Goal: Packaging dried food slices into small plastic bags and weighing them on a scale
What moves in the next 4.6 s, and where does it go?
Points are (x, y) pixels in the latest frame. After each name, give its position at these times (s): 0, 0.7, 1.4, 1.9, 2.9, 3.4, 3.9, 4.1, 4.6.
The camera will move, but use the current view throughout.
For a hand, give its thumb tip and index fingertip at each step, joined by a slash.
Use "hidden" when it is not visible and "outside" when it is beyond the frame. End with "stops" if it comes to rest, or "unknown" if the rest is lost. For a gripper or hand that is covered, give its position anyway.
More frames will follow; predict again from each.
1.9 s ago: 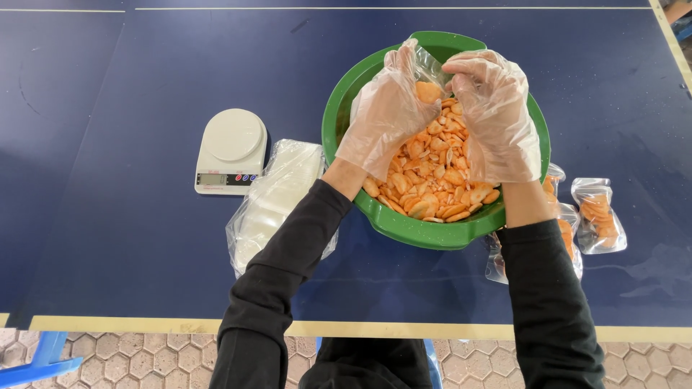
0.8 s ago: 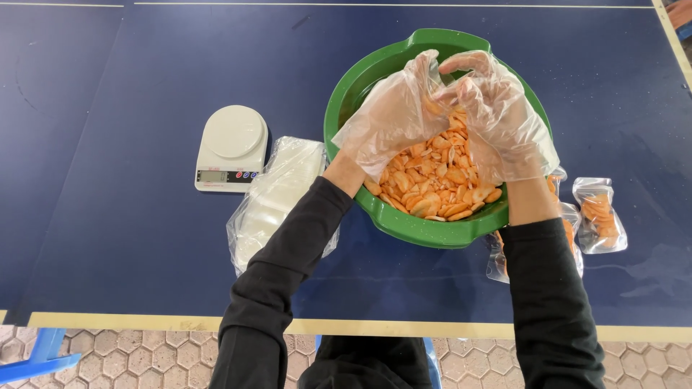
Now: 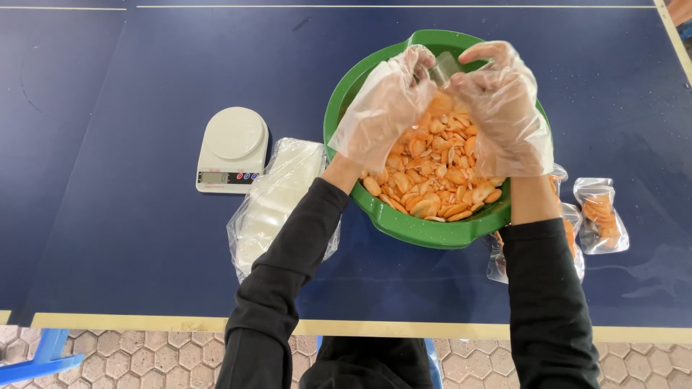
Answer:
left hand: (434, 80)/(433, 75) (424, 68)/(417, 78) (417, 65)/(417, 78) (421, 63)/(417, 77) (417, 85)/(422, 91) (453, 109)/(430, 44) (418, 90)/(420, 58) (416, 95)/(423, 66) (410, 100)/(416, 69)
right hand: (446, 78)/(461, 59) (445, 82)/(459, 63) (426, 101)/(439, 71) (430, 100)/(439, 70) (436, 117)/(433, 109) (449, 95)/(450, 93) (451, 89)/(456, 85) (453, 91)/(457, 87) (457, 87)/(460, 90)

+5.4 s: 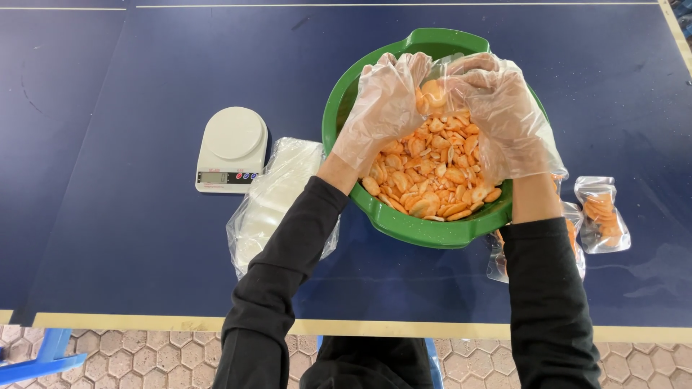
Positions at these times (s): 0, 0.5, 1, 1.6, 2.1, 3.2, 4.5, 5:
small clear plastic bag of orange slices: (435, 93) (434, 98) (435, 92) (431, 68) (429, 96) (428, 96) (422, 91) (367, 45)
left hand: (424, 100)/(420, 72) (417, 107)/(420, 78) (419, 97)/(421, 72) (453, 87)/(422, 65) (439, 72)/(437, 69) (394, 63)/(392, 60) (423, 54)/(437, 63) (328, 17)/(324, 9)
right hand: (442, 82)/(444, 82) (437, 108)/(435, 87) (455, 74)/(455, 80) (458, 65)/(456, 72) (452, 76)/(449, 82) (455, 72)/(451, 78) (458, 63)/(458, 71) (464, 50)/(459, 39)

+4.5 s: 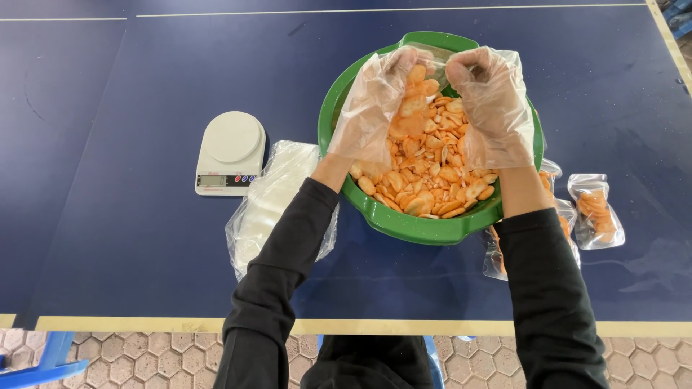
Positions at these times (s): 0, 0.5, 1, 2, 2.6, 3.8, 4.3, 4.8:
small clear plastic bag of orange slices: (417, 93) (362, 50) (217, 118) (227, 133) (228, 133) (559, 167) (545, 205) (572, 211)
left hand: (415, 56)/(429, 65) (323, 23)/(319, 15) (172, 116)/(170, 115) (123, 131)/(140, 151) (181, 120)/(182, 155) (532, 112)/(514, 112) (417, 123)/(408, 134) (284, 218)/(278, 218)
right hand: (450, 65)/(450, 73) (455, 52)/(450, 42) (452, 53)/(444, 45) (447, 56)/(439, 55) (445, 57)/(439, 55) (603, 121)/(614, 145) (540, 200)/(550, 183) (580, 218)/(582, 195)

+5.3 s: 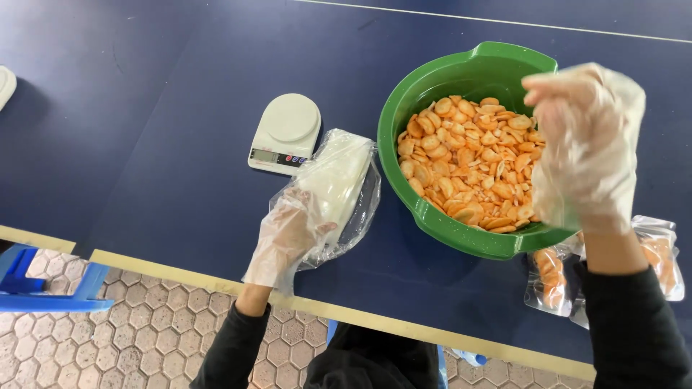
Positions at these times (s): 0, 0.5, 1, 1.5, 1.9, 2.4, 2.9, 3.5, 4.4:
small empty clear plastic bag: hidden (321, 189) (323, 163) (533, 71) (516, 80) (514, 95) (514, 97) (510, 104) (515, 103)
left hand: (334, 223)/(303, 191) (304, 213)/(305, 199) (296, 169)/(303, 173) (482, 83)/(500, 64) (529, 103)/(522, 50) (528, 109)/(514, 49) (524, 123)/(529, 57) (515, 149)/(529, 70) (522, 150)/(537, 78)
right hand: (535, 104)/(530, 90) (489, 82)/(485, 84) (497, 86)/(490, 87) (586, 57)/(543, 59) (524, 78)/(522, 75) (530, 74)/(519, 89) (530, 77)/(518, 87) (527, 78)/(520, 80) (525, 78)/(516, 76)

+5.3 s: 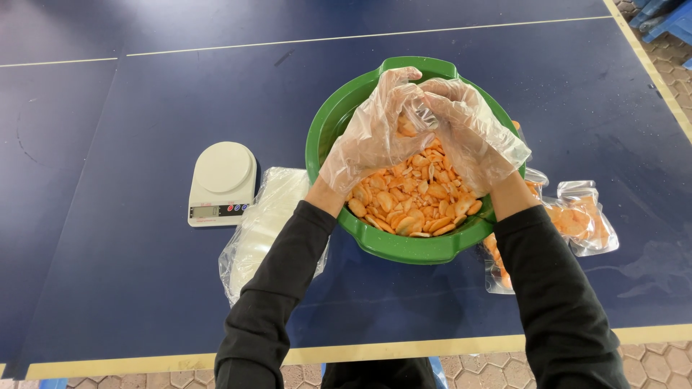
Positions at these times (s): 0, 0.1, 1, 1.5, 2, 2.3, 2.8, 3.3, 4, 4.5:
small empty clear plastic bag: (414, 117) (414, 117) (408, 109) (412, 110) (413, 113) (411, 113) (412, 113) (409, 109) (411, 103) (409, 100)
left hand: (434, 141)/(427, 92) (434, 131)/(425, 95) (432, 128)/(411, 64) (440, 132)/(407, 73) (436, 134)/(412, 85) (438, 134)/(409, 83) (432, 121)/(409, 80) (440, 133)/(404, 72) (430, 111)/(403, 72) (437, 123)/(403, 68)
right hand: (416, 98)/(408, 95) (419, 97)/(418, 101) (410, 105)/(409, 103) (421, 101)/(417, 109) (430, 88)/(417, 104) (430, 89)/(417, 104) (430, 90)/(415, 104) (413, 106)/(410, 106) (423, 91)/(419, 99) (416, 101)/(416, 108)

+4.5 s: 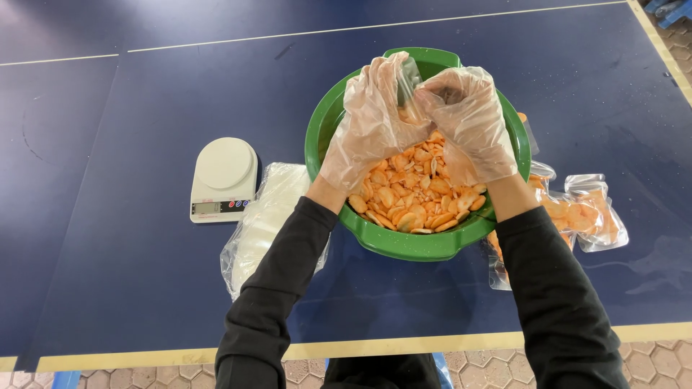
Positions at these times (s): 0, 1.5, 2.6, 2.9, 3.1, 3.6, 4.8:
small empty clear plastic bag: (409, 93) (411, 115) stops
left hand: (438, 116)/(402, 60) (433, 127)/(406, 84) (427, 124)/(408, 97) (430, 120)/(417, 102) (426, 119)/(407, 89) (428, 118)/(409, 87) (423, 111)/(406, 88)
right hand: (416, 94)/(417, 101) (411, 100)/(409, 107) (407, 106)/(405, 109) stops

